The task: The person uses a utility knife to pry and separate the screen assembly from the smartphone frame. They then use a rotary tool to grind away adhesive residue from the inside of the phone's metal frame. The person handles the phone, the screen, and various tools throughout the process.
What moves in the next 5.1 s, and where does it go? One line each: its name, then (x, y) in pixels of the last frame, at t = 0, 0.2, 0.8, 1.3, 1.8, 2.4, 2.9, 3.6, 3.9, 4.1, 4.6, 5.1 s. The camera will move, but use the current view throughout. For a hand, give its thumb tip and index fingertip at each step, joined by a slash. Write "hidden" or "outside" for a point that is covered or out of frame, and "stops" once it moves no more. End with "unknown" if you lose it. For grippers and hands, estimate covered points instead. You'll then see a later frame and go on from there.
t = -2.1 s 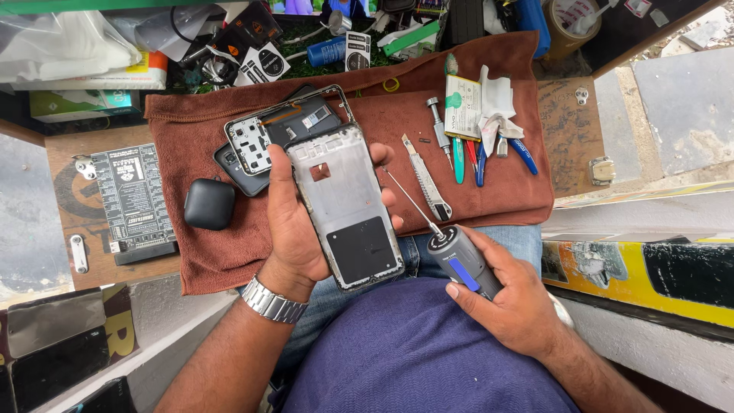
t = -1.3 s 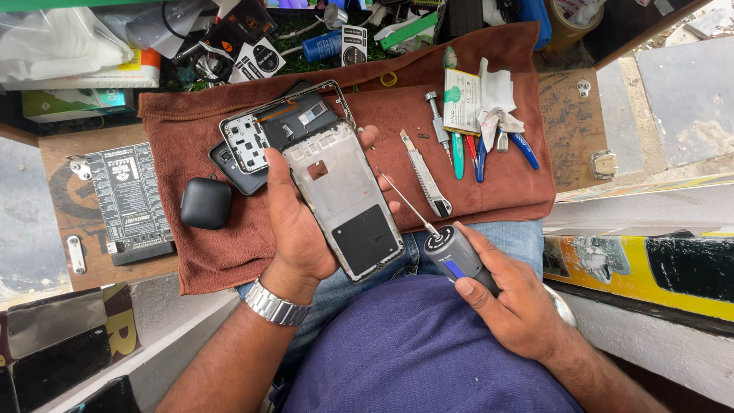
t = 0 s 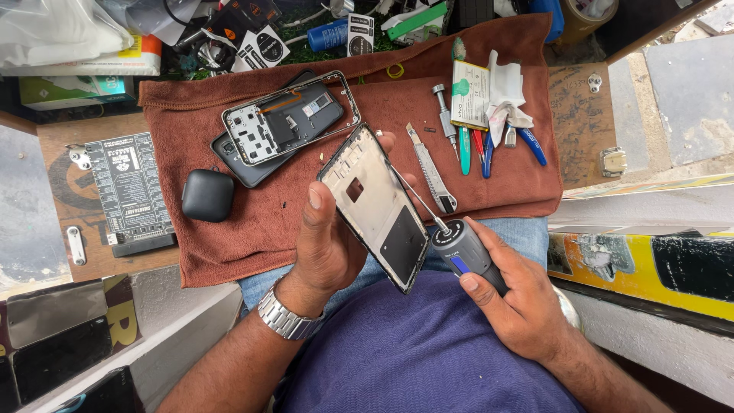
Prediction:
silver phone chassis with black patch: (374, 206) (369, 207) (358, 221) (348, 213) (352, 218) (356, 226) (357, 229) (360, 240) (348, 247) (344, 250) (362, 241) (367, 238)
gray rotary tool with blue button: (467, 257) (467, 259) (468, 258) (465, 263) (467, 260) (471, 260) (472, 258) (475, 253) (475, 253) (478, 253) (493, 240) (479, 242)
left hand: (306, 192)/(384, 144) (297, 186)/(383, 141) (283, 177)/(395, 153) (272, 165)/(370, 133) (281, 170)/(380, 145) (288, 170)/(391, 155) (294, 173)/(393, 161) (306, 183)/(395, 163) (295, 182)/(391, 175) (295, 181)/(393, 176) (327, 189)/(397, 177) (330, 217)/(387, 151)
right hand: (464, 278)/(469, 222) (463, 279)/(468, 223) (464, 279)/(470, 223) (464, 287)/(470, 226) (464, 283)/(470, 226) (466, 282)/(473, 225) (465, 280)/(473, 225) (465, 275)/(476, 220) (465, 275)/(477, 220) (468, 273)/(482, 218) (479, 264)/(499, 206) (469, 270)/(485, 207)

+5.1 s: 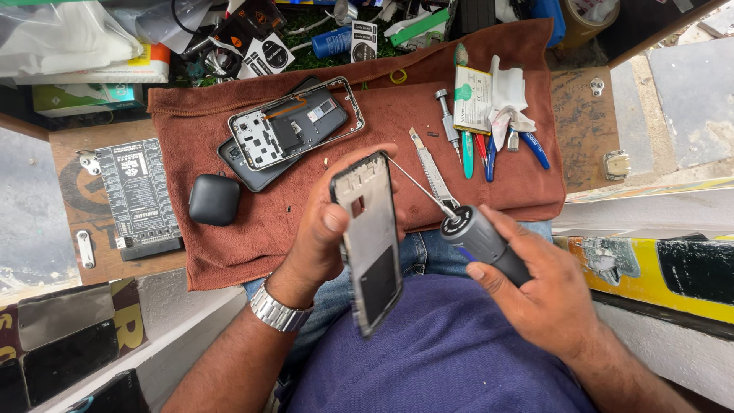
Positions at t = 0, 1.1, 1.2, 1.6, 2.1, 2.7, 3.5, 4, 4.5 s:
silver phone chassis with black patch: (369, 239) (394, 229) (363, 251) (325, 250) (323, 234) (320, 231) (325, 232) stops
gray rotary tool with blue button: (482, 242) (484, 249) (496, 240) (510, 227) (499, 219) stops
left hand: (332, 217)/(389, 152) (370, 237)/(397, 151) (338, 215)/(400, 160) (298, 172)/(401, 188) (315, 148)/(401, 181) (324, 147)/(402, 180) (332, 150)/(400, 187) (338, 151)/(383, 198) (345, 156)/(407, 201)
right hand: (472, 270)/(487, 207) (484, 271)/(487, 218) (489, 265)/(499, 209) (498, 253)/(517, 194) (489, 244)/(503, 190) (486, 242)/(501, 189) stops

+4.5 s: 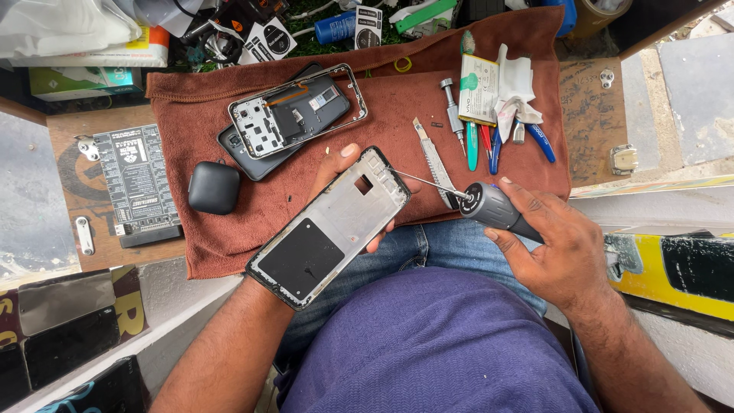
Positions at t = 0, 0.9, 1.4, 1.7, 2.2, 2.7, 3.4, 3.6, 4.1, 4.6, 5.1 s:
silver phone chassis with black patch: (330, 227) (332, 231) (331, 236) (329, 237) (330, 237) (365, 253) (363, 151) (347, 143) (347, 145) (342, 143) (310, 144)
gray rotary tool with blue button: (499, 210) (499, 208) (504, 205) (508, 198) (506, 196) (470, 216) (467, 196) (492, 231) (584, 383) (593, 357) (485, 251)
left hand: (349, 145)/(411, 192) (358, 151)/(417, 201) (365, 158)/(417, 215) (366, 162)/(419, 225) (369, 163)/(423, 230) (405, 188)/(424, 209) (366, 157)/(365, 132) (347, 151)/(343, 126) (346, 150)/(341, 130) (345, 154)/(333, 121) (324, 165)/(344, 119)
right hand: (488, 235)/(504, 180) (487, 233)/(505, 179) (492, 230)/(508, 176) (498, 224)/(515, 172) (494, 220)/(511, 172) (499, 200)/(443, 178) (482, 173)/(452, 153) (515, 270)/(508, 160) (530, 377)/(517, 271) (522, 355)/(512, 256) (493, 270)/(492, 211)

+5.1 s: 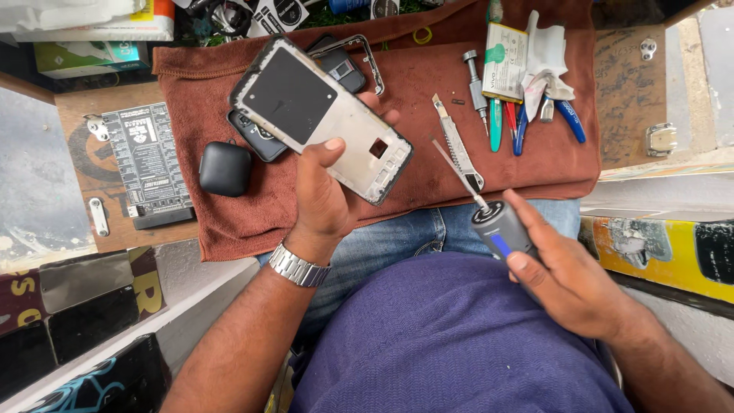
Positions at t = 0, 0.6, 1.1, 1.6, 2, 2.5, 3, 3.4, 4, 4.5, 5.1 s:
silver phone chassis with black patch: (322, 119) (320, 120) (332, 121) (340, 126) (342, 128) (336, 126) (339, 126) (346, 129) stops
gray rotary tool with blue button: (506, 237) (498, 246) stops
left hand: (337, 142)/(359, 92) (313, 135)/(361, 97) (311, 129)/(368, 102) (324, 132)/(378, 109) (323, 132)/(381, 111) (314, 129)/(372, 106) (305, 116)/(375, 106) (309, 115)/(383, 112) (320, 121)/(390, 120) (325, 129)/(386, 117) (332, 137)/(388, 120)
right hand: (513, 257)/(515, 195) (493, 274)/(498, 205) (491, 272)/(501, 210) (490, 270)/(502, 207) (490, 269)/(503, 206) (492, 271)/(505, 207) (489, 274)/(498, 213) (489, 273)/(499, 213) (487, 270)/(502, 210) stops

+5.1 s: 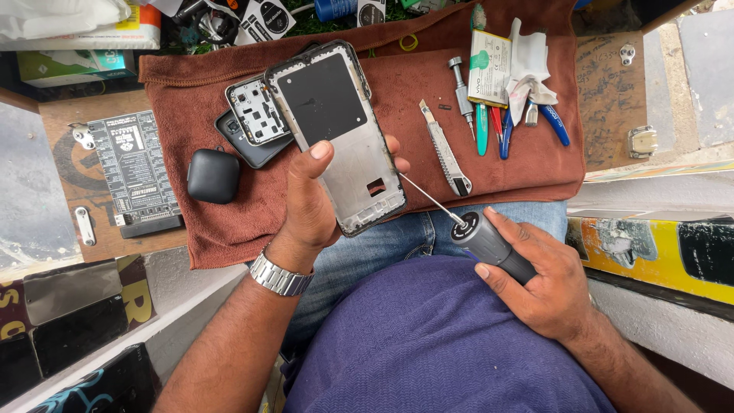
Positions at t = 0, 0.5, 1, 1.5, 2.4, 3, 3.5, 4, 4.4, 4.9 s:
silver phone chassis with black patch: (336, 139) (341, 139) (344, 143) (355, 150) (386, 159) (379, 161) stops
gray rotary tool with blue button: (490, 245) (489, 245) (488, 244) (489, 241) (492, 241) (484, 244) (487, 240) (482, 246) (476, 249) (511, 244)
left hand: (319, 143)/(374, 126) (329, 146)/(384, 133) (334, 148)/(389, 139) (338, 147)/(398, 148) (390, 166)/(376, 131) (389, 161)/(400, 154) (394, 163)/(396, 159) (379, 154)/(386, 155) (363, 154)/(378, 154) (157, 144)/(179, 154)
right hand: (480, 269)/(490, 208) (478, 268)/(490, 207) (477, 268)/(490, 207) (478, 265)/(492, 204) (475, 266)/(492, 201) (469, 271)/(481, 207) (475, 268)/(484, 200) (475, 273)/(476, 206) (470, 277)/(470, 208) (500, 282)/(497, 220)

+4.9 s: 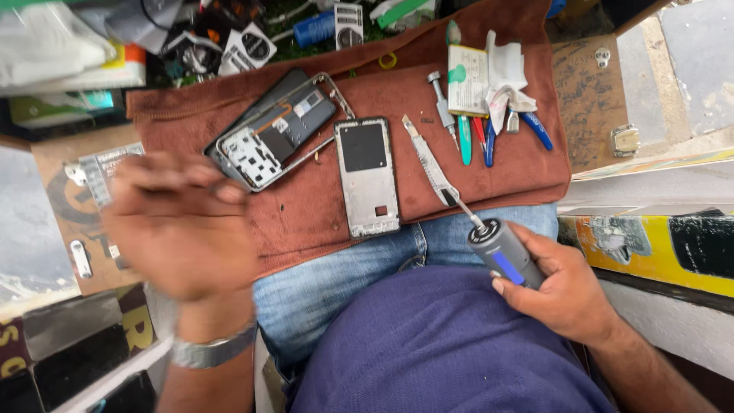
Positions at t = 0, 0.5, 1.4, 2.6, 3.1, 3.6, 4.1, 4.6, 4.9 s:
silver phone chassis with black patch: (368, 178) (368, 178) (368, 178) (347, 185) (273, 172) (293, 177) (311, 182) (302, 179) (314, 184)
gray rotary tool with blue button: (505, 254) (490, 272) (526, 278) (475, 264) (470, 278) (481, 280) stops
left hand: (156, 172)/(177, 180) (399, 192)/(411, 192) (177, 160)/(129, 144) (331, 204)/(315, 135) (200, 199)/(265, 114) (234, 208)/(301, 122) (261, 212)/(328, 123) (274, 213)/(315, 121) (290, 225)/(338, 131)
right hand: (496, 292)/(490, 230) (484, 307)/(481, 234) (530, 295)/(512, 241) (479, 291)/(474, 228) (465, 307)/(472, 237) (476, 306)/(486, 237) stops

